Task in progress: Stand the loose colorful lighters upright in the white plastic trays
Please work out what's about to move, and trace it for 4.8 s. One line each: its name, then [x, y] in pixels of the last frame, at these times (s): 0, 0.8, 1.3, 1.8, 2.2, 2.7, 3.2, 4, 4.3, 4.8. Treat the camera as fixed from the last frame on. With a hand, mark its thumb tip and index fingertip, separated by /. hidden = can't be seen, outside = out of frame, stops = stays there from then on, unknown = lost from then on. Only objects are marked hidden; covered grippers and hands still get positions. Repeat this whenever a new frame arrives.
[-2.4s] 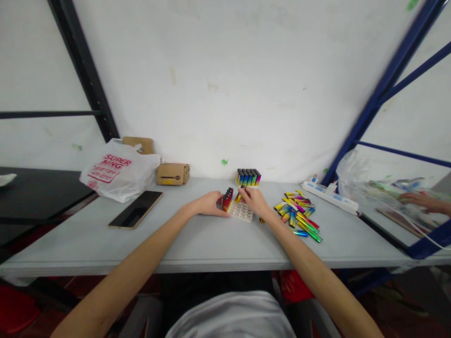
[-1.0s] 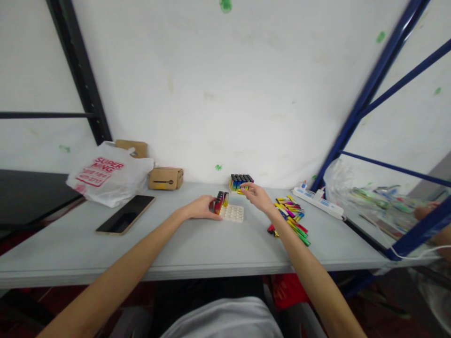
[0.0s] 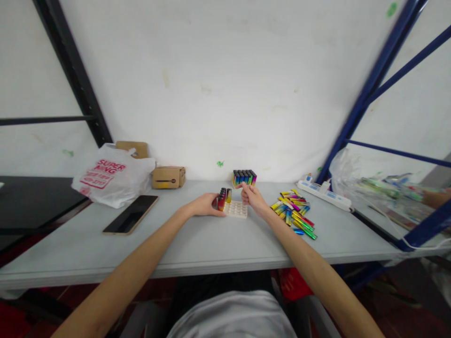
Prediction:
gold and yellow lighter: [245, 191] [240, 193] [231, 197] stops
gold and yellow lighter: hidden hidden hidden hidden hidden hidden hidden [251, 183] [245, 192] [244, 191]
pile of colorful lighters: [294, 212] [294, 212] [294, 212] [294, 212] [294, 212] [290, 215] [284, 215] stops
right hand: [242, 183]/[238, 190] [237, 189]/[238, 196] [235, 192]/[235, 197] [229, 197]/[232, 197] [239, 192]/[243, 197] [279, 194]/[280, 194] [267, 190]/[264, 186] [248, 181]/[247, 176] [240, 185]/[241, 191] [242, 183]/[245, 198]

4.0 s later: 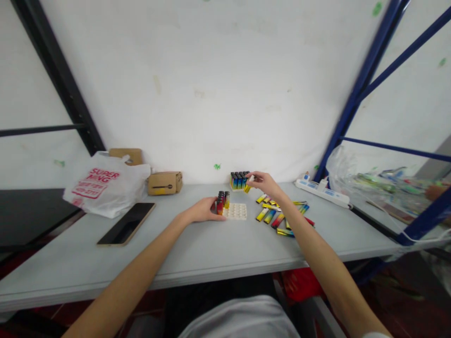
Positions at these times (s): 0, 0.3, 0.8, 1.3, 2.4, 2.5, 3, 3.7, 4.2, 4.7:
gold and yellow lighter: [249, 185] [243, 195] [242, 194] [241, 198] [228, 203] stops
gold and yellow lighter: hidden hidden hidden hidden hidden hidden hidden [275, 203] [259, 183] [243, 193]
right hand: [246, 183]/[245, 178] [238, 188]/[239, 193] [240, 185]/[243, 201] [239, 188]/[239, 203] [226, 200]/[230, 201] [227, 201]/[232, 202] [249, 191]/[252, 194] [272, 207]/[274, 206] [260, 178]/[259, 175] [238, 192]/[241, 197]

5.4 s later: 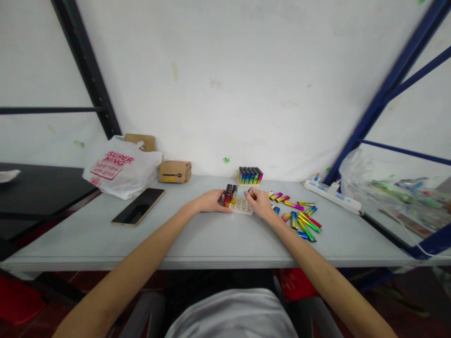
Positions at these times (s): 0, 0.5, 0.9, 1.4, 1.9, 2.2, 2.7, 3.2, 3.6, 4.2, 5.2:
gold and yellow lighter: [251, 193] [241, 202] [234, 198] [233, 199] [233, 199] [233, 199] [233, 199] [233, 199] [233, 199] [233, 199] hidden
silver and yellow lighter: [268, 195] [268, 195] [268, 195] [266, 195] [264, 194] [263, 192] [260, 192] [258, 192] [256, 192] [243, 203] [234, 199]
right hand: [245, 193]/[253, 200] [239, 195]/[246, 204] [233, 199]/[237, 199] [261, 189]/[263, 188] [258, 197]/[261, 189] [262, 195]/[258, 186] [259, 196]/[258, 190] unknown

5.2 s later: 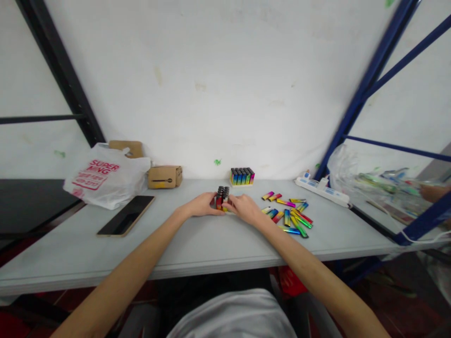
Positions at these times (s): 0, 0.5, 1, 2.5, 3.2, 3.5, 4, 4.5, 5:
magenta and yellow lighter: [267, 195] [263, 195] [259, 195] [247, 193] [236, 196] stops
red and yellow lighter: [275, 197] [275, 197] [275, 197] [275, 197] [275, 197] [275, 197] [267, 194] [263, 192] [253, 189]
right hand: [224, 206]/[230, 204] [260, 191]/[264, 189] [261, 196]/[254, 189] [246, 183]/[241, 193] [236, 195]/[238, 193] [233, 199]/[234, 195] [254, 184]/[255, 187] [261, 192]/[260, 190] [247, 185]/[248, 194]

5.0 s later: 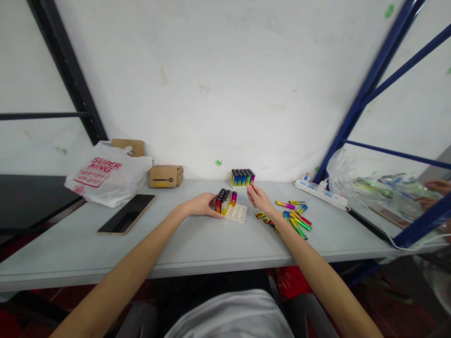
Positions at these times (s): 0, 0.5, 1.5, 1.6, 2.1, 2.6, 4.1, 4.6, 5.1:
red and yellow lighter: [254, 190] [250, 196] [235, 202] stops
gold and yellow lighter: hidden hidden hidden hidden [295, 203] [295, 203] [245, 190] [242, 194] [245, 195]
right hand: [247, 186]/[248, 195] [244, 196]/[250, 202] [236, 199]/[239, 204] [235, 200]/[239, 205] [233, 200]/[241, 205] [298, 198]/[294, 194] [239, 185]/[241, 193] [234, 192]/[242, 201] [238, 193]/[245, 202]

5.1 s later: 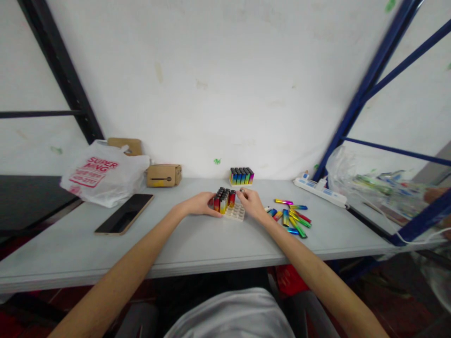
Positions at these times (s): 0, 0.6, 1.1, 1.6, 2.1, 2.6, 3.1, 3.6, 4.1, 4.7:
gold and yellow lighter: [244, 193] [243, 192] [237, 202] [233, 201] stops
blue metallic lighter: hidden hidden hidden hidden hidden hidden hidden [271, 198] [252, 184] [248, 191]
pile of colorful lighters: [292, 217] [292, 217] [292, 217] [292, 217] [292, 217] [286, 214] [275, 206] stops
right hand: [237, 191]/[244, 200] [237, 191]/[241, 198] [235, 193]/[241, 201] [230, 200]/[236, 204] [230, 205]/[240, 206] [285, 218]/[283, 202] [271, 202]/[268, 196] [268, 206]/[266, 197] [250, 180]/[249, 183] [241, 188]/[245, 198]

